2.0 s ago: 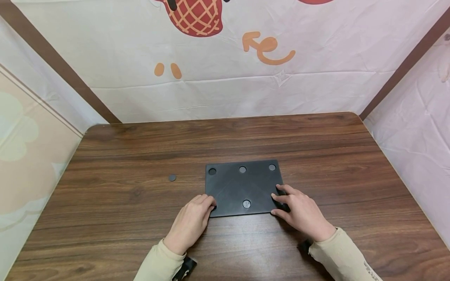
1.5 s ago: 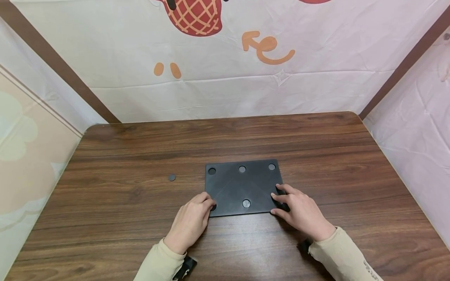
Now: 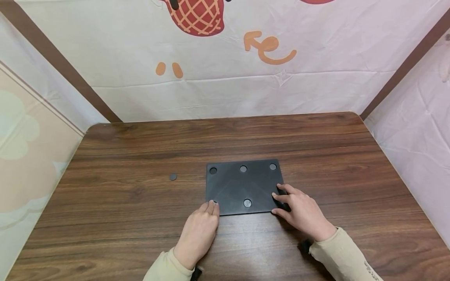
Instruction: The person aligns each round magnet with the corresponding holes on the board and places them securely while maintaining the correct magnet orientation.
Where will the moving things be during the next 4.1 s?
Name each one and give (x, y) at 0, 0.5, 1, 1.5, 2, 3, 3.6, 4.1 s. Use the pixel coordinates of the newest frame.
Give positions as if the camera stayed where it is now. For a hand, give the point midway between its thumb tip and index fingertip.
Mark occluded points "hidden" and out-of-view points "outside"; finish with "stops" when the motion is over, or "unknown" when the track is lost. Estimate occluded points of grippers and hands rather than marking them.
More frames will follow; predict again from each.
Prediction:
left hand: (206, 209) (207, 207) (202, 200) (192, 194) (183, 188) (172, 181) (167, 179) (163, 179)

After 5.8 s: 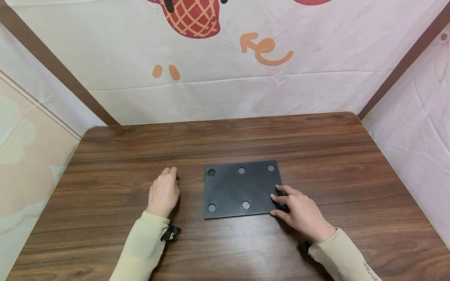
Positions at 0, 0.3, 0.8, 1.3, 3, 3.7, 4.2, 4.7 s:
small round dark gray magnet: hidden (181, 179) (188, 177) (193, 175) (212, 172) (212, 173) hidden hidden
left hand: (169, 180) (174, 178) (180, 176) (186, 174) (203, 172) stops

